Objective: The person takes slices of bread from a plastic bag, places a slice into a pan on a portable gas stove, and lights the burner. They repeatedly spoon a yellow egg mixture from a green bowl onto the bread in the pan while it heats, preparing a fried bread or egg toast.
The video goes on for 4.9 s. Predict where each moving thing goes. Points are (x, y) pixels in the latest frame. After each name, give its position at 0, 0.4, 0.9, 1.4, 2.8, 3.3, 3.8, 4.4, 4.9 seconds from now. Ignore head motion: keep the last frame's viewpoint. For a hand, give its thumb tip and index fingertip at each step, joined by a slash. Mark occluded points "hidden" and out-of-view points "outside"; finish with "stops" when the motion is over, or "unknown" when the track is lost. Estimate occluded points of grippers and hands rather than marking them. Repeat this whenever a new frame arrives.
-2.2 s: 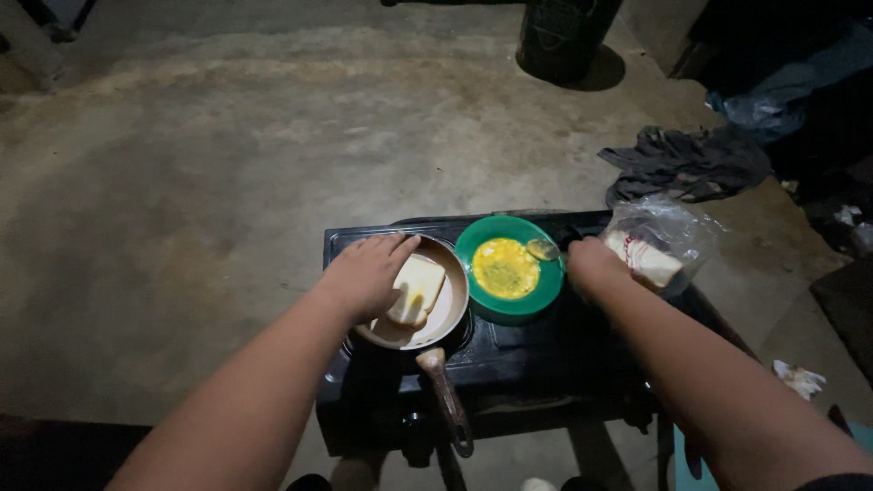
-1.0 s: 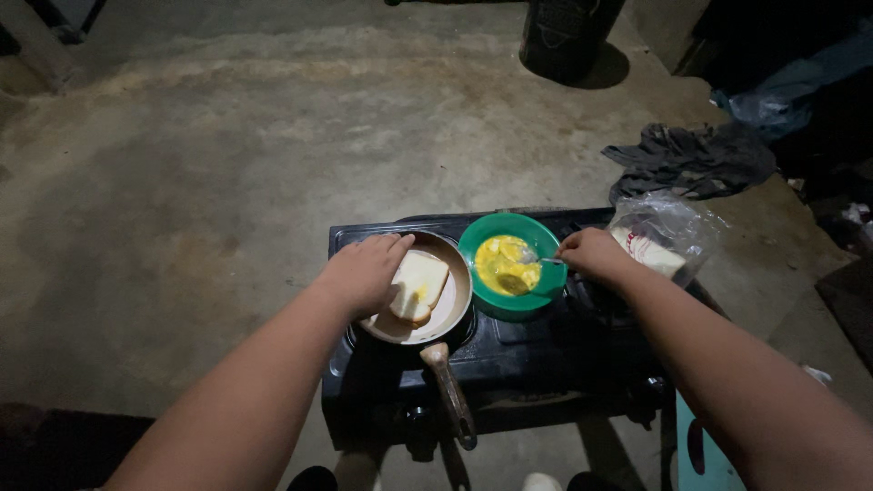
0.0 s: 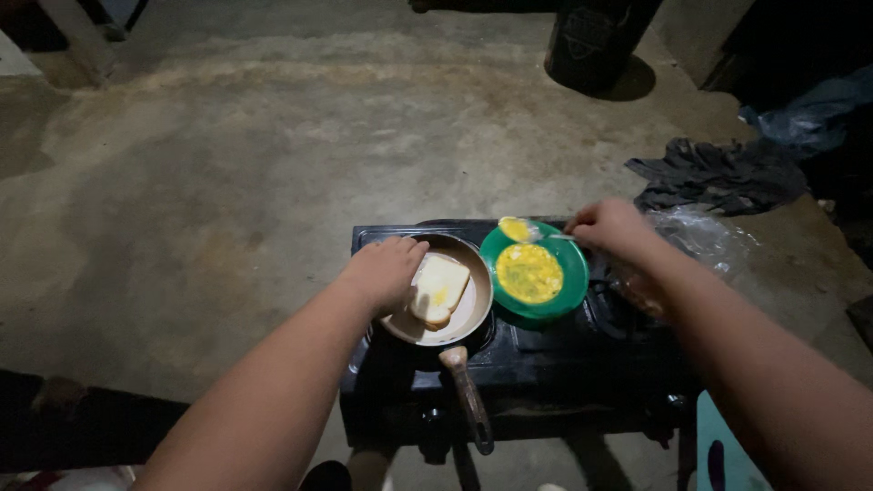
metal spoon: (535, 233) (450, 292) (449, 288) (462, 264) (469, 279) (577, 274) (541, 298) (552, 288) (542, 290)
left hand: (408, 294)/(423, 245) (396, 297)/(401, 271) (386, 294)/(392, 273) (388, 297)/(394, 273) (393, 293)/(401, 271) stops
right hand: (576, 235)/(569, 232) (484, 297)/(474, 289) (481, 293)/(470, 283) (487, 285)/(477, 272) (507, 285)/(491, 278) (605, 284)/(610, 280) (550, 296)/(547, 294) (579, 296)/(570, 286) (573, 297)/(563, 288)

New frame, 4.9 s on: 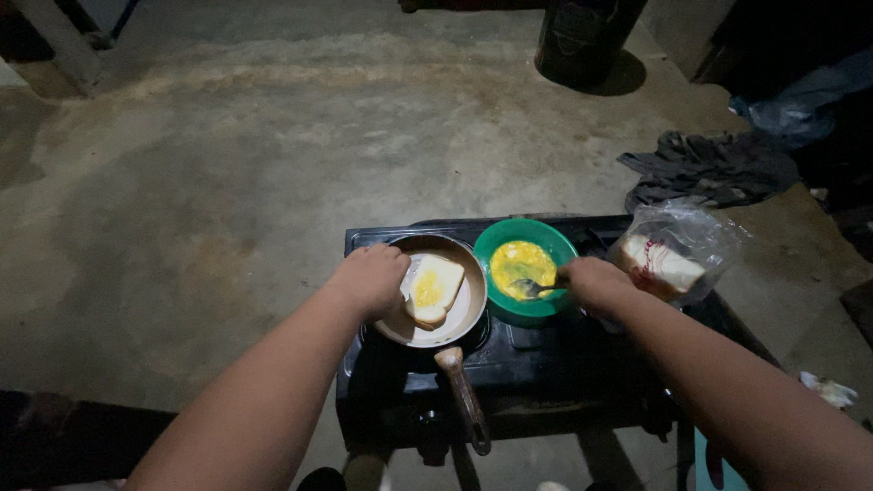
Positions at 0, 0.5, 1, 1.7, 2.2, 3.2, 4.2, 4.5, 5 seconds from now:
metal spoon: (537, 288) (527, 291) (535, 261) (453, 269) (461, 275) (447, 278) (445, 286) (450, 297) (456, 284)
right hand: (569, 293)/(559, 285) (556, 292)/(545, 289) (560, 265)/(551, 261) (486, 278)/(483, 268) (488, 276)/(490, 273) (472, 277)/(458, 276) (460, 287)/(459, 285) (470, 301)/(464, 296) (476, 291)/(471, 288)

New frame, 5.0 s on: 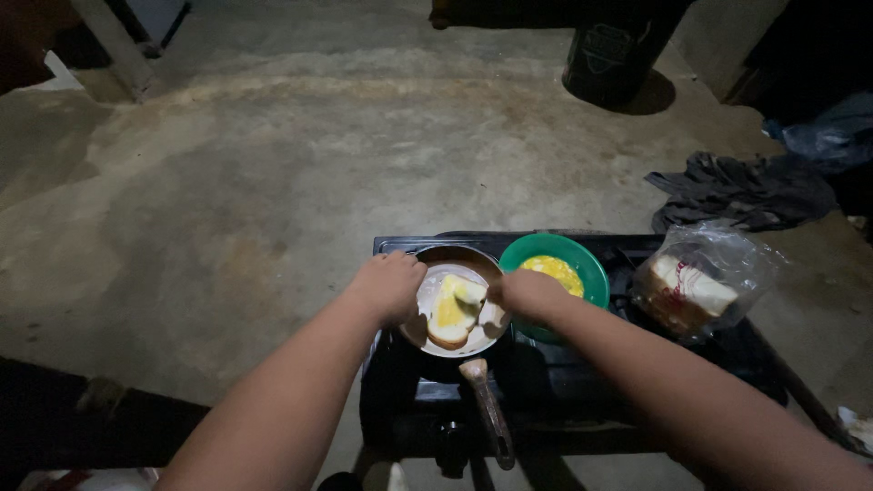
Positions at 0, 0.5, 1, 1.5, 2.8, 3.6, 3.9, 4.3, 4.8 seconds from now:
metal spoon: (479, 296) (469, 296) (468, 316) (469, 310) (484, 273) (575, 288) (549, 307) (558, 292) (534, 257)
right hand: (499, 304)/(494, 301) (494, 306)/(484, 301) (492, 321)/(482, 314) (495, 309)/(487, 308) (506, 294)/(500, 281) (598, 291)/(586, 286) (572, 311)/(560, 304) (582, 299)/(568, 291) (567, 265)/(557, 260)

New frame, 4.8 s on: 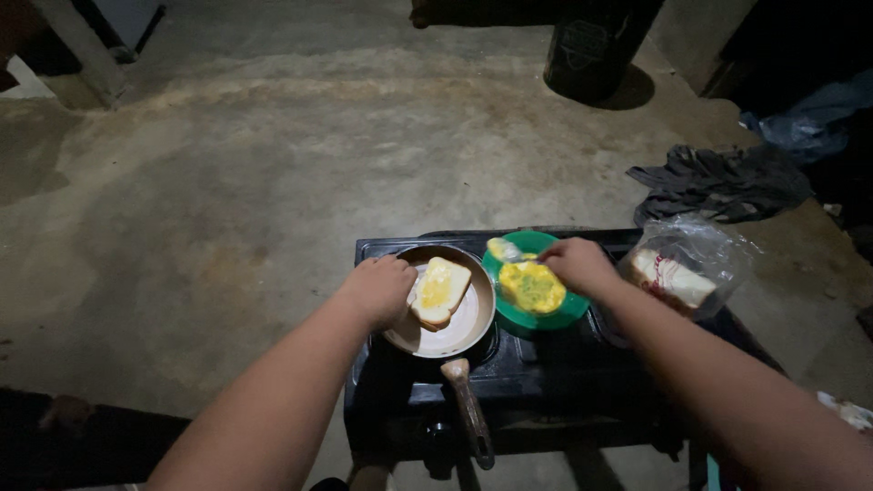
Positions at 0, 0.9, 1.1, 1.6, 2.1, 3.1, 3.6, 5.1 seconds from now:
metal spoon: (518, 255) (474, 272) (458, 298) (458, 298) (460, 305) (460, 281) (459, 280) (557, 280)
left hand: (401, 301)/(407, 285) (395, 307)/(402, 286) (398, 311)/(403, 287) (396, 321)/(399, 287) (386, 281)/(401, 265) (393, 294)/(394, 295) (395, 297)/(397, 298) (405, 303)/(410, 286)
right hand: (551, 262)/(541, 257) (500, 279)/(495, 275) (489, 301)/(477, 292) (492, 314)/(480, 300) (477, 316)/(470, 307) (476, 286)/(470, 280) (474, 285)/(469, 278) (576, 291)/(563, 284)

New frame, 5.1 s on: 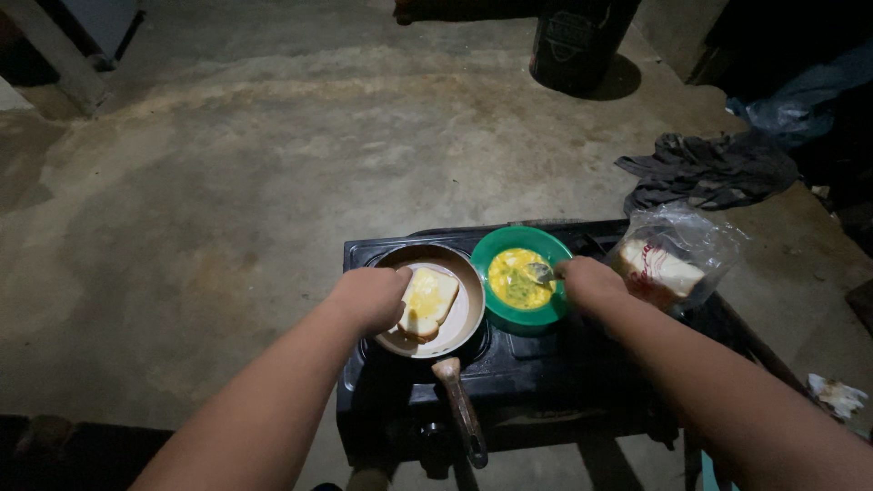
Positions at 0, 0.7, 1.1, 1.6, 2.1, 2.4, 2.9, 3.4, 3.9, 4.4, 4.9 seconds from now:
metal spoon: (548, 274) (537, 273) (493, 245) (456, 316) (452, 315) (437, 312) (438, 307) (449, 312) (452, 307) (484, 267) (571, 271)
right hand: (567, 284)/(555, 277) (557, 281)/(546, 270) (529, 256)/(514, 246) (481, 315)/(469, 309) (478, 314)/(465, 308) (465, 311)/(450, 308) (464, 308)/(450, 303) (477, 309)/(462, 305) (482, 310)/(467, 300) (520, 258)/(505, 252) (587, 232)/(585, 241)

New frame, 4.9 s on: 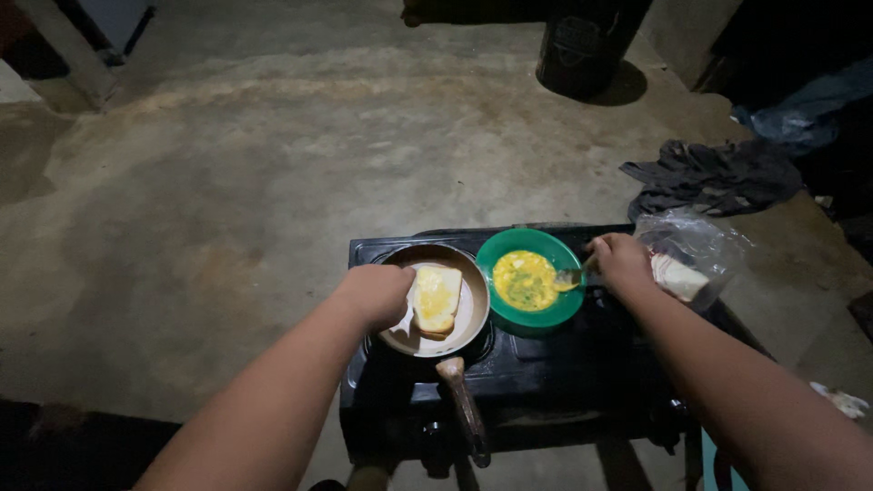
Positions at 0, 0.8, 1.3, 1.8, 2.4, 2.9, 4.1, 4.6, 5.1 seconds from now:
metal spoon: (576, 274) (547, 284) (537, 251) (470, 263) (475, 264) (467, 265) (465, 263) (451, 266) (471, 264)
left hand: (396, 297)/(402, 287) (401, 297)/(405, 290) (401, 294)/(404, 290) (394, 300)/(401, 290) (417, 323)/(425, 308) (413, 344)/(408, 328) (402, 329)/(399, 320) (403, 331)/(399, 323) (403, 338)/(400, 322)
right hand: (593, 235)/(590, 244) (584, 252)/(573, 262) (581, 224)/(565, 232) (491, 246)/(488, 247) (501, 245)/(498, 247) (501, 248)/(494, 251) (498, 248)/(494, 248) (477, 248)/(475, 249) (489, 264)/(483, 253)

